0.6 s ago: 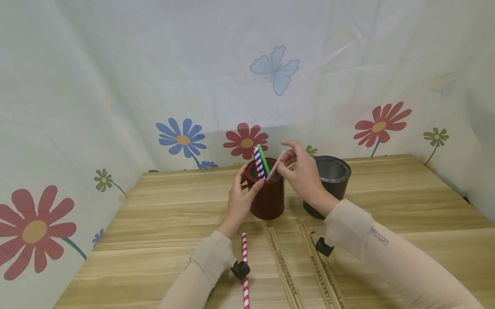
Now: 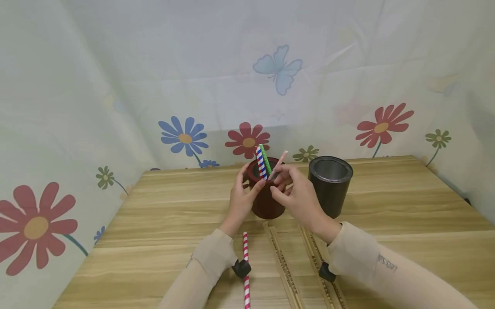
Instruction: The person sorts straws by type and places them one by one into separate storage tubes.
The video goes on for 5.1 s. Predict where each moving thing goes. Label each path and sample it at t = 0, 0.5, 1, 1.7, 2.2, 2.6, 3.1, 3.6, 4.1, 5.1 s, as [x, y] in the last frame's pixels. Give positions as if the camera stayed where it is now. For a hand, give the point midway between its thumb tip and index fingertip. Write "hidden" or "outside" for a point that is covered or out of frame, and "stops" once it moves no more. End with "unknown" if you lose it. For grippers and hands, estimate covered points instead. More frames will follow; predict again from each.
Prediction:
pink and white striped straw: [246, 272] [246, 272] [246, 272] [246, 275] [247, 275] [263, 273] [266, 269] [275, 264] [283, 249] [288, 149]
right hand: [268, 179] [257, 209] [247, 231] [242, 242] [242, 246] [244, 246] [246, 241] [256, 235] [267, 220] [289, 132]

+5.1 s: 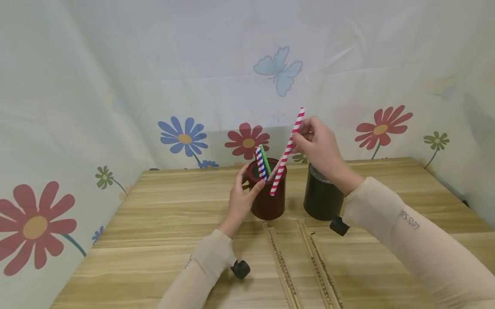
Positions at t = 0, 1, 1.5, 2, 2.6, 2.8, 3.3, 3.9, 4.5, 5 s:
pink and white striped straw: [288, 151] [284, 156] [280, 164] stops
left hand: [252, 171] [251, 172] [253, 171] [252, 171] [251, 171] [246, 169] [251, 189] [268, 232] [271, 239] [274, 238]
right hand: [289, 134] [282, 147] [278, 158] [281, 158] [291, 159] [297, 160] [322, 157] [337, 162] [332, 164] [329, 167]

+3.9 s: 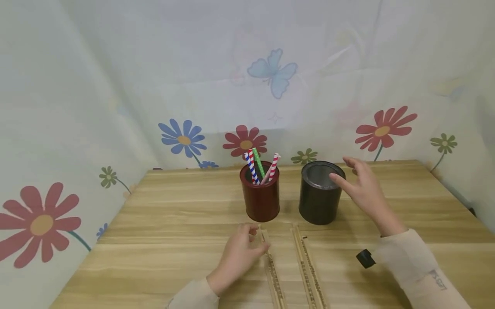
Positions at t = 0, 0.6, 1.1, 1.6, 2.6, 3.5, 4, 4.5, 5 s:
brown paper-wrapped straw: [271, 270] [261, 272] [260, 274] [260, 275] [251, 267] [274, 236] [292, 156] [307, 128] [321, 148]
left hand: [259, 234] [263, 241] [266, 241] [259, 246] [255, 241] [274, 199] [288, 152] [302, 125] [315, 147]
right hand: [330, 165] [326, 168] [323, 170] stops

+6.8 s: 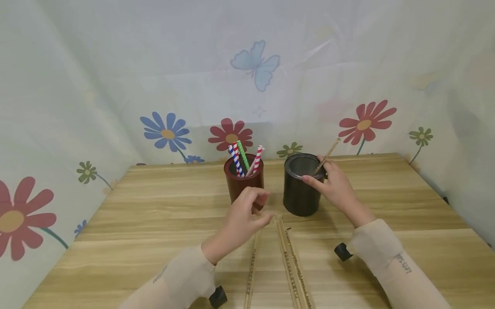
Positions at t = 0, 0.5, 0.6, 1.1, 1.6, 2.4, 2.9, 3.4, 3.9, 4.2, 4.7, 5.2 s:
brown paper-wrapped straw: [252, 268] [252, 268] [252, 268] [253, 270] [246, 272] [243, 271] [248, 255] [262, 216] [283, 143] [293, 122] [305, 118] [303, 134]
left hand: [266, 204] [257, 238] [254, 241] [250, 249] [248, 248] [248, 243] [254, 227] [263, 190] [278, 132] [286, 105] [296, 105] [295, 129]

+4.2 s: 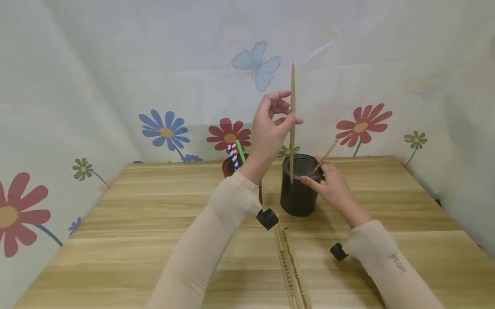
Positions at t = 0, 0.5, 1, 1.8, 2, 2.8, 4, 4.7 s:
brown paper-wrapped straw: [292, 123] [304, 119] [301, 134] [297, 150] stops
left hand: [287, 106] [296, 105] [295, 130] [288, 154] [284, 169] [278, 208] [277, 239] [284, 234]

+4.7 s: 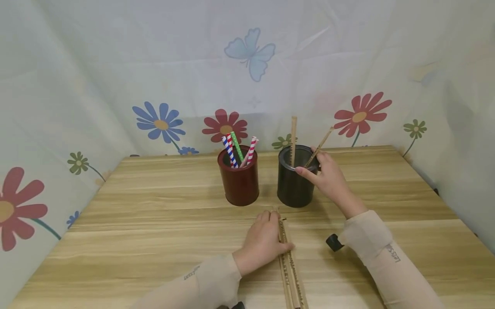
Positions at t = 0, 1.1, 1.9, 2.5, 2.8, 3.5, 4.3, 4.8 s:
brown paper-wrapped straw: [284, 258] [272, 260] [272, 260] [262, 260] [258, 258] [261, 237] [266, 174] [273, 121]
left hand: [280, 227] [273, 229] [271, 232] [267, 231] [265, 229] [267, 212] [267, 158] [270, 114]

